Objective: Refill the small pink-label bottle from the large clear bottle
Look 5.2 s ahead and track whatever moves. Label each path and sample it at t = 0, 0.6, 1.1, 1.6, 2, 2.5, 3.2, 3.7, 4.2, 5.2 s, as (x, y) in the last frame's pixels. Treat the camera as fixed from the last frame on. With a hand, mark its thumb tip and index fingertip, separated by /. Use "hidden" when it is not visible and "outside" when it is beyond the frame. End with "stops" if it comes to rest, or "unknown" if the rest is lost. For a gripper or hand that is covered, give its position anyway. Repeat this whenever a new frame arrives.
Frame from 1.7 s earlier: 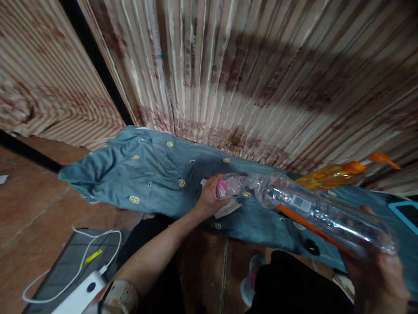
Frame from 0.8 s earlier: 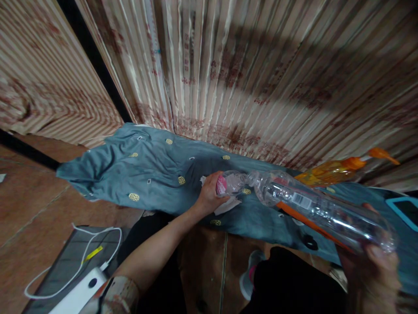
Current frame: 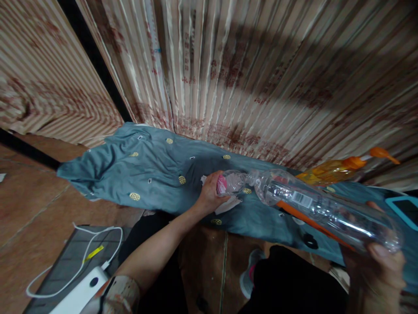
large clear bottle with orange label: (326, 211) (327, 212) (326, 211) (322, 209) (322, 206) (312, 201) (315, 195) stops
right hand: (362, 236)/(362, 207) (367, 236)/(365, 206) (360, 233)/(361, 206) (358, 235)/(357, 204) (358, 233)/(355, 211) (350, 225)/(344, 205) (349, 216)/(344, 196) (350, 217)/(345, 196) (351, 218)/(346, 196) (362, 218)/(345, 198)

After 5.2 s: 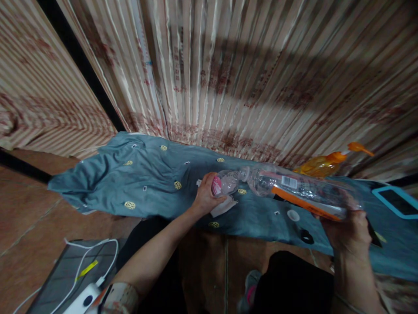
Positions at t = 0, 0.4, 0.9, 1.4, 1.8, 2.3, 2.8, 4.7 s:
large clear bottle with orange label: (304, 192) (305, 191) (305, 192) (305, 192) (306, 192) (306, 192) (308, 192) (312, 234)
right hand: (347, 208)/(333, 191) (343, 208)/(333, 191) (340, 207)/(333, 191) (342, 208)/(334, 192) (344, 208)/(333, 193) (342, 207)/(333, 194) (344, 209)/(335, 198) (327, 279)/(354, 247)

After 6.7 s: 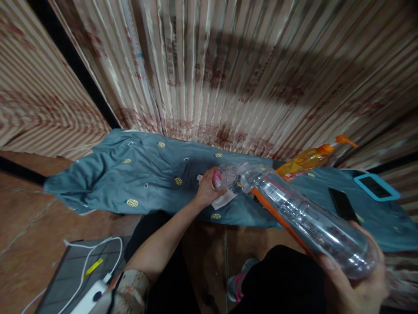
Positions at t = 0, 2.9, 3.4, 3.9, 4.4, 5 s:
large clear bottle with orange label: (308, 221) hidden (318, 225) stops

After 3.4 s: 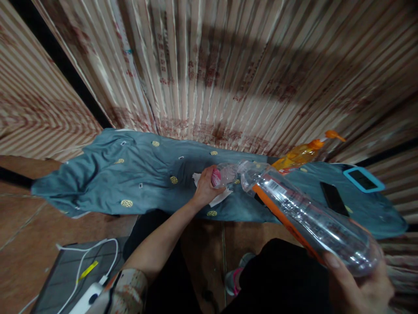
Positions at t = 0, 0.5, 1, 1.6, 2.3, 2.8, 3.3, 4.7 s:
large clear bottle with orange label: (309, 217) (309, 217) (308, 216) (307, 215) (301, 215) (297, 212) (298, 211) (304, 214)

